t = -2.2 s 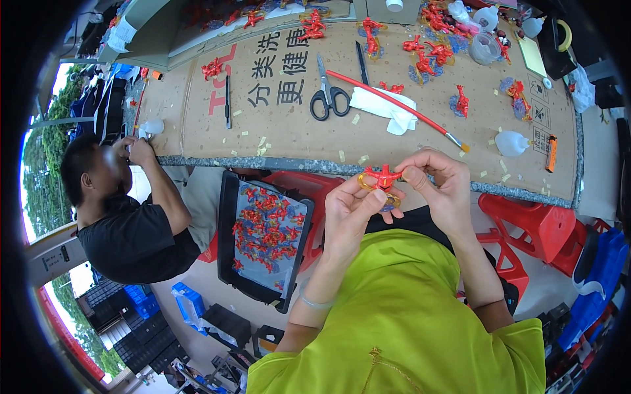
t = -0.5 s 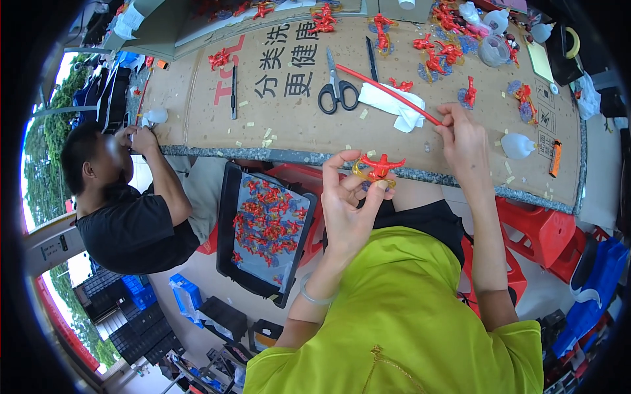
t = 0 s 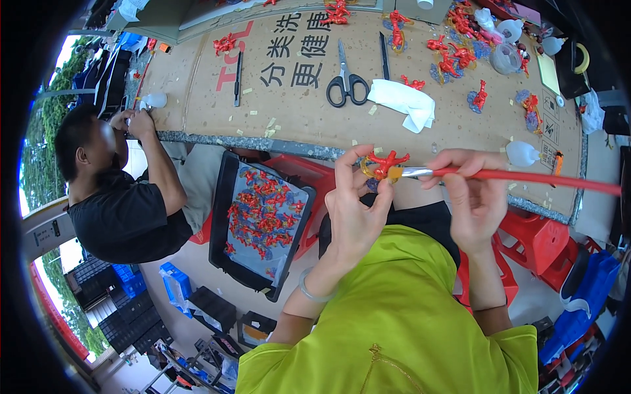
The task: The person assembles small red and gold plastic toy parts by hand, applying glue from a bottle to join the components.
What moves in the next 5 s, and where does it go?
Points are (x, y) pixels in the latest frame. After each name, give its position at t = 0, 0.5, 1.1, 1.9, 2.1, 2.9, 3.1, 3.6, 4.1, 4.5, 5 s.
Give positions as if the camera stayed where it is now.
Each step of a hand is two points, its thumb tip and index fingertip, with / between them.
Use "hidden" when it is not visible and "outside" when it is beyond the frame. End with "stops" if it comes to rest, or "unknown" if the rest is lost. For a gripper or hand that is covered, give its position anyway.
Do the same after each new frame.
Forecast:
red and gold toy figurine: (383, 166) (383, 171) (386, 175) (350, 166) (352, 169) (376, 168) (374, 167) (382, 172) (385, 176) (395, 182) (395, 181)
red-handled paintbrush: (508, 176) (512, 187) (516, 187) (400, 78) stops
left hand: (388, 180)/(366, 148) (388, 182)/(370, 151) (389, 184)/(373, 155) (348, 175)/(340, 147) (340, 170)/(350, 147) (377, 172)/(378, 158) (374, 169)/(380, 160) (375, 174)/(385, 176) (385, 183)/(380, 163) (396, 196)/(371, 162) (392, 192)/(386, 160)
right hand: (451, 177)/(463, 158) (429, 182)/(435, 175) (427, 182)/(435, 177) (436, 126)/(438, 114) (432, 113)/(429, 89) (391, 163)/(388, 150) (397, 163)/(396, 149) (403, 161)/(401, 157) (406, 151)/(400, 152) (401, 159)/(396, 168) (403, 160)/(398, 166)

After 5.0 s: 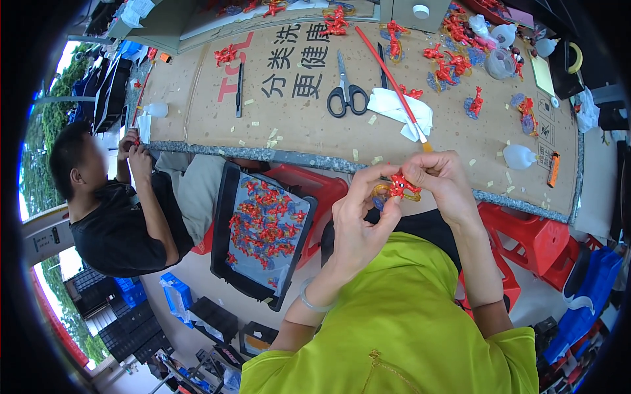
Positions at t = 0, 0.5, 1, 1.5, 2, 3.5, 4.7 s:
left hand: (393, 199)/(387, 168) (393, 201)/(386, 169) (397, 208)/(377, 166) (397, 209)/(377, 167) (398, 208)/(372, 167) (394, 205)/(374, 161) (395, 209)/(377, 167)

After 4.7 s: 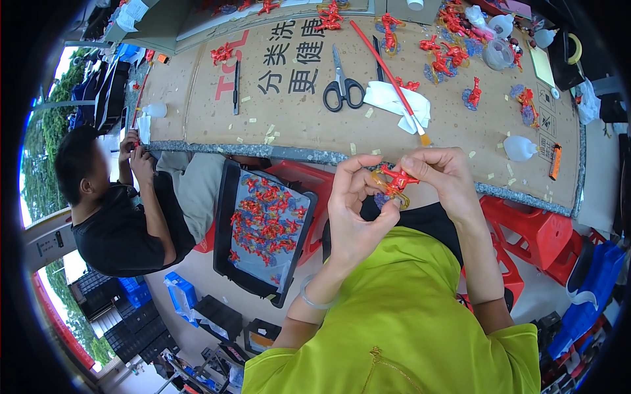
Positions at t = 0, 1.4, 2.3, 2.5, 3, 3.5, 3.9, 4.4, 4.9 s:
red and gold toy figurine: hidden hidden hidden hidden hidden (418, 163) (411, 227) (414, 240) (415, 236)
left hand: (394, 202)/(375, 160) (251, 130)/(248, 115) outside outside outside (421, 170)/(420, 149) (408, 230)/(417, 217) (412, 242)/(411, 219) (417, 241)/(418, 219)
right hand: (406, 161)/(398, 168) (417, 157)/(405, 167) (421, 160)/(412, 167) (419, 172)/(409, 179) (429, 183)/(417, 190) (454, 172)/(455, 152) (434, 221)/(431, 216) (428, 229)/(424, 224) (501, 198)/(521, 185)

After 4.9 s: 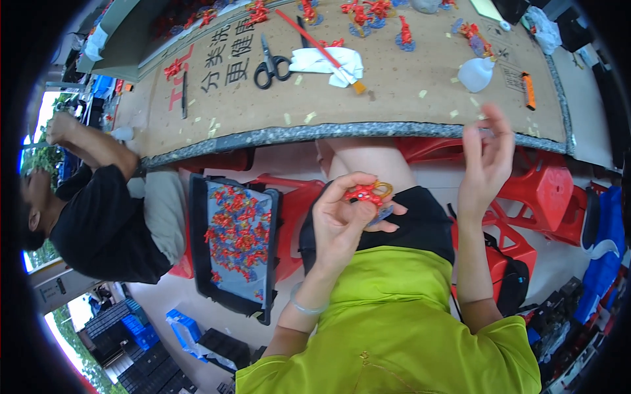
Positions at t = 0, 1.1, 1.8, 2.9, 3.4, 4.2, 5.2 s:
red and gold toy figurine: (371, 197) (359, 186) (359, 191) (320, 146) (337, 99) (323, 119) (327, 115)
white plastic glue bottle: (475, 75) (437, 212) (428, 213) (459, 97) (444, 55) stops
left hand: (373, 201)/(371, 176) (366, 189)/(363, 167) (366, 195)/(365, 173) (322, 145)/(310, 123) (332, 100)/(330, 97) (322, 123)/(322, 114) (323, 117)/(325, 110)
right hand: (469, 126)/(489, 108) (421, 225)/(438, 195) (411, 226)/(429, 192) (453, 108)/(455, 82) (403, 109)/(409, 79) (343, 117)/(344, 104) (346, 116)/(345, 103)

